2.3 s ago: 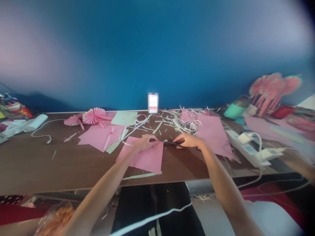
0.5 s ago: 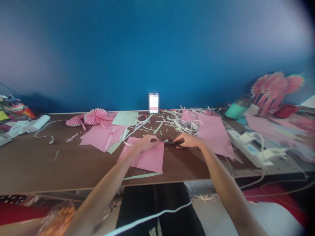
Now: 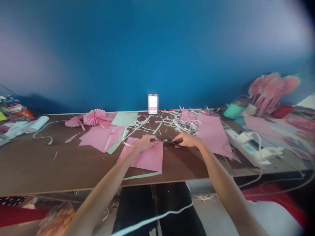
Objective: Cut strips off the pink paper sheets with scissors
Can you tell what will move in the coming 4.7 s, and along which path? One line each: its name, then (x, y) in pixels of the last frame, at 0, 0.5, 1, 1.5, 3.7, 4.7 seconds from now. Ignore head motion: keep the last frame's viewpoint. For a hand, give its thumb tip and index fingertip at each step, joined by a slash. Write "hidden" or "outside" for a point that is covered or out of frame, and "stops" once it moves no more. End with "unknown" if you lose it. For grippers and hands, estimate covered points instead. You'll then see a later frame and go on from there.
black scissors: (174, 142) (174, 142) (178, 129) (179, 131) hidden hidden
pink paper sheet with pale green backing: (142, 155) (142, 155) (145, 152) (144, 152) (156, 144) (164, 134)
left hand: (159, 142)/(157, 144) (158, 142)/(157, 144) (156, 140)/(158, 138) (156, 140)/(158, 138) (143, 128)/(148, 131) (147, 130)/(148, 127)
right hand: (176, 148)/(171, 143) (176, 147)/(171, 142) (177, 133)/(177, 127) (177, 132)/(177, 130) (171, 133)/(169, 133) (179, 128)/(178, 127)

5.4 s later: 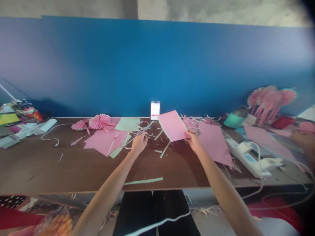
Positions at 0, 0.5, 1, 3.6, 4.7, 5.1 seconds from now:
pink paper sheet with pale green backing: (173, 125) (178, 124) (169, 132) stops
large plain pink paper sheet: (105, 141) (105, 141) (105, 141) hidden (156, 132) (169, 125)
left hand: (146, 136)/(148, 134) (137, 132)/(136, 129) (117, 133)/(113, 134) unknown
right hand: (186, 132)/(186, 130) (187, 129)/(188, 128) (180, 134)/(179, 137) (183, 134)/(180, 133) (173, 140)/(168, 137) (183, 130)/(183, 135)

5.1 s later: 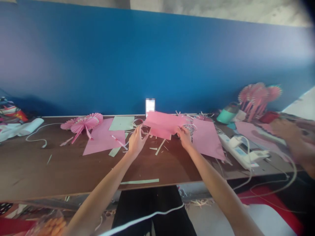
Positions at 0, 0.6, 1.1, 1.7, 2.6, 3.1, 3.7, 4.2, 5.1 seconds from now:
large plain pink paper sheet: (163, 123) (166, 127) (163, 127) (161, 130) (155, 134) (155, 135) (154, 135) (155, 136) (158, 126)
left hand: (147, 134)/(143, 125) (153, 136)/(153, 132) (151, 136)/(150, 138) (149, 134)/(145, 123) (151, 134)/(160, 129) (151, 134)/(156, 131) (155, 134)/(156, 133) (153, 135)/(155, 135) (142, 127)/(142, 129)
right hand: (177, 128)/(178, 132) (180, 127)/(176, 129) (178, 128)/(177, 128) (177, 130)/(179, 122) (172, 131)/(170, 131) (171, 132)/(169, 133) (170, 132)/(170, 136) (170, 131)/(169, 135) (171, 132)/(171, 129)

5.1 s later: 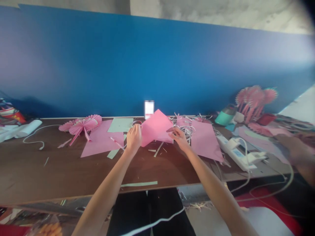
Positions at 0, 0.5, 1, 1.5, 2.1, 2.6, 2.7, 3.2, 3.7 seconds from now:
large plain pink paper sheet: (157, 128) (157, 129) (156, 135) (154, 139) (155, 139) (157, 145) (158, 147) (160, 147) (161, 148)
left hand: (141, 128)/(141, 130) (143, 129)/(144, 132) (144, 132)/(144, 134) (144, 135)/(142, 135) (146, 135)/(145, 136) (149, 136)/(149, 139) (150, 137)/(150, 139) (149, 137)/(149, 141) (149, 137)/(148, 142)

